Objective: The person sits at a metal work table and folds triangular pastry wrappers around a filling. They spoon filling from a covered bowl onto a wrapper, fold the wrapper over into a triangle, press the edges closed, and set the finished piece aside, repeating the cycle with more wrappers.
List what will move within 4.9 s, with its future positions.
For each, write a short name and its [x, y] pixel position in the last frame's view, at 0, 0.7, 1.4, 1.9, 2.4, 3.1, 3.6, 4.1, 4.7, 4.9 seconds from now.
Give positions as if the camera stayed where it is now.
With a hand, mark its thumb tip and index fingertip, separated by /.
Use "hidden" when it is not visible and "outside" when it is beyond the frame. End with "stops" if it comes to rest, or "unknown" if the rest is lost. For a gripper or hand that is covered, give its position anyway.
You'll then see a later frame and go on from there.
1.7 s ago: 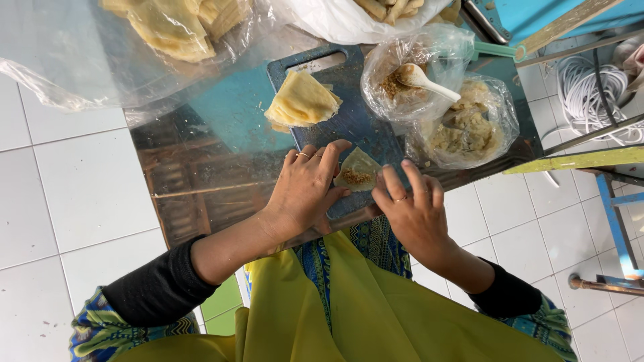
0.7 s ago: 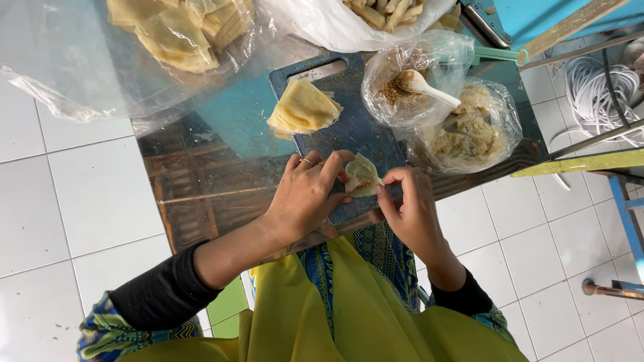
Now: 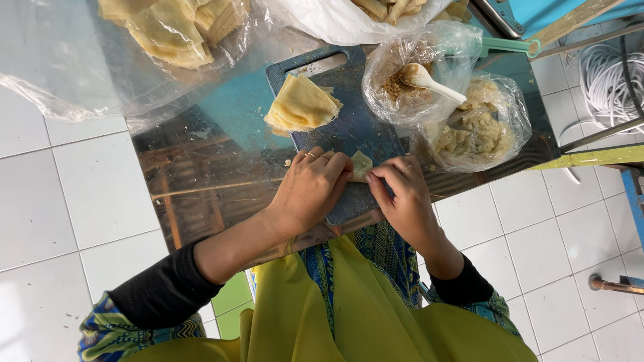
triangular pastry wrapper with filling: [359, 170] [359, 166] [359, 163] [355, 157] [359, 139] hidden hidden hidden hidden hidden
thin pastry wrapper: hidden hidden hidden hidden hidden hidden [304, 89] [361, 153] [370, 169] [370, 169]
left hand: [345, 176]/[343, 172] [354, 175]/[344, 169] [351, 174]/[343, 168] [349, 152]/[343, 132] [317, 120]/[307, 97] [290, 94]/[279, 73] [306, 106]/[280, 74] [333, 134]/[326, 112] [352, 170]/[341, 152] [350, 170]/[340, 152]
right hand: [367, 178]/[374, 174] [368, 173]/[370, 166] [367, 170]/[369, 163] [375, 174]/[361, 154] [389, 147]/[361, 117] [314, 90]/[327, 68] [328, 84]/[322, 81] [374, 166]/[370, 155] [458, 152]/[463, 132] [441, 165]/[458, 140]

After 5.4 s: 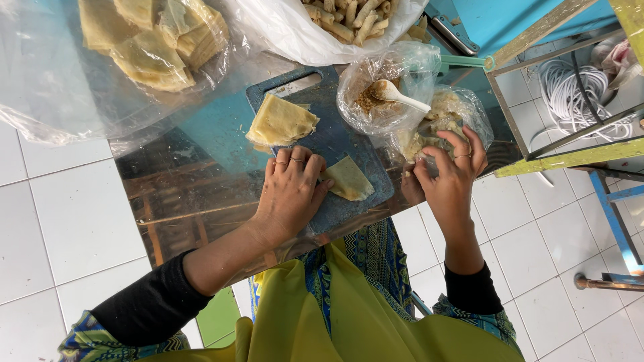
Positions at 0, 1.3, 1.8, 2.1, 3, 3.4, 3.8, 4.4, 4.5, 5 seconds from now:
right hand: [419, 161]/[425, 157] [415, 161]/[424, 159] [385, 188]/[388, 176] [372, 177]/[353, 164] [374, 177]/[350, 161] [387, 170]/[366, 161] [370, 182]/[358, 167] [359, 184]/[343, 167] [359, 186]/[340, 171] [360, 193]/[348, 176]

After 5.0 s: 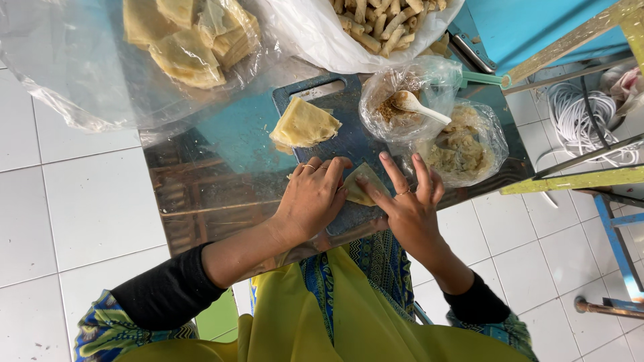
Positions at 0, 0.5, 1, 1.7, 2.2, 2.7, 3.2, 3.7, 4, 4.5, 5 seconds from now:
white plastic spoon: [419, 108] [419, 108] [419, 108] [419, 108] [417, 107] [415, 108] [413, 111] [406, 166] [391, 191] [382, 192] [428, 112]
left hand: [343, 191]/[346, 165] [344, 192]/[348, 166] [343, 191]/[347, 165] [343, 191]/[346, 166] [345, 192]/[349, 165] [346, 192]/[348, 165] [348, 194]/[348, 166] [354, 198]/[350, 164] [350, 201]/[350, 162] [346, 197]/[351, 164] [350, 201]/[358, 161]
right hand: [374, 200]/[362, 182] [403, 191]/[369, 180] [407, 186]/[383, 186] [393, 182]/[384, 179] [430, 125]/[446, 108] [429, 121]/[427, 108] [427, 122]/[427, 109] [437, 180]/[435, 165] [420, 204]/[418, 191] [416, 210]/[409, 204] [450, 135]/[451, 119]

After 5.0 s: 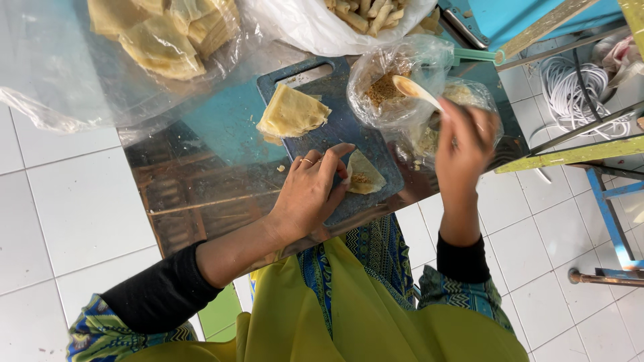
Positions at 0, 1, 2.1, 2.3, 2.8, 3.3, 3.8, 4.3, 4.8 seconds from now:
thin pastry wrapper: [363, 175] [357, 175] [356, 170] [354, 168] [356, 166] [352, 162] [356, 156] [362, 153] [371, 131]
left hand: [344, 189]/[350, 147] [337, 191]/[345, 183] [346, 175]/[340, 167] [346, 182]/[342, 175] [348, 167]/[340, 159] [352, 165]/[340, 160] [335, 183]/[345, 151] [333, 165]/[350, 131] [295, 105]/[294, 73]
right hand: [443, 116]/[444, 99] [374, 191]/[379, 174] [366, 174]/[366, 168] [360, 180]/[365, 172] [364, 165]/[366, 160] [361, 163]/[364, 158] [372, 180]/[365, 153] [376, 165]/[369, 136] [394, 133]/[400, 118]

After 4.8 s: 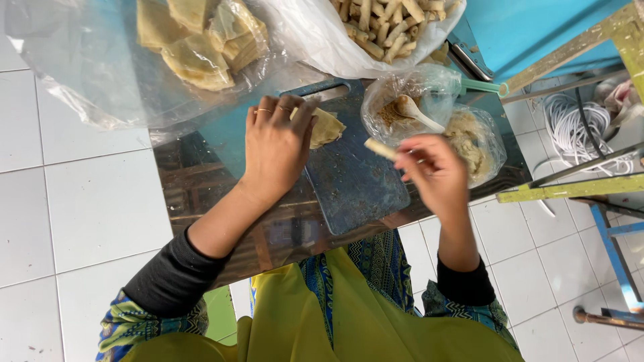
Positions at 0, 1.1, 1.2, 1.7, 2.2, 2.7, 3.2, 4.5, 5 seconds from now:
thin pastry wrapper: hidden [309, 118] [311, 118] [356, 95] [359, 181] stops
left hand: [313, 122]/[314, 93] [319, 144]/[300, 100] [320, 146]/[301, 99] [297, 122]/[298, 89] [350, 176]/[333, 160] [345, 189]/[336, 179] [344, 191]/[337, 180] [345, 184]/[336, 175] [349, 189]/[335, 179]
right hand: [403, 153]/[409, 140] [319, 137]/[324, 122] [325, 131]/[326, 121] [386, 74]/[369, 71] [378, 190]/[381, 165] [442, 175]/[447, 161] [426, 183]/[439, 162] [378, 183]/[364, 170] [385, 182]/[376, 178]

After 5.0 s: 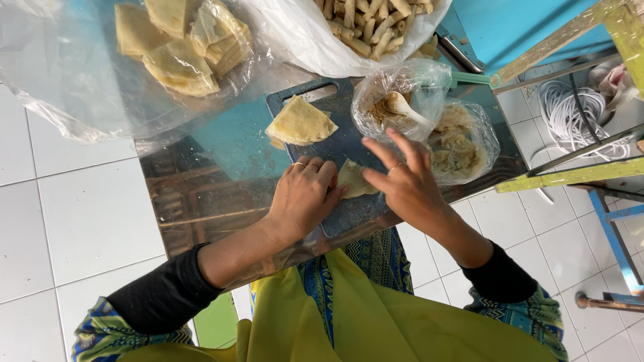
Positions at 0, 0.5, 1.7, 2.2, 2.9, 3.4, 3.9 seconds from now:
right hand: [378, 181]/[370, 177] [383, 178]/[366, 168] [382, 184]/[344, 177] [385, 188]/[347, 177] [385, 181]/[371, 185] [371, 202]/[364, 182] [417, 116]/[424, 104]

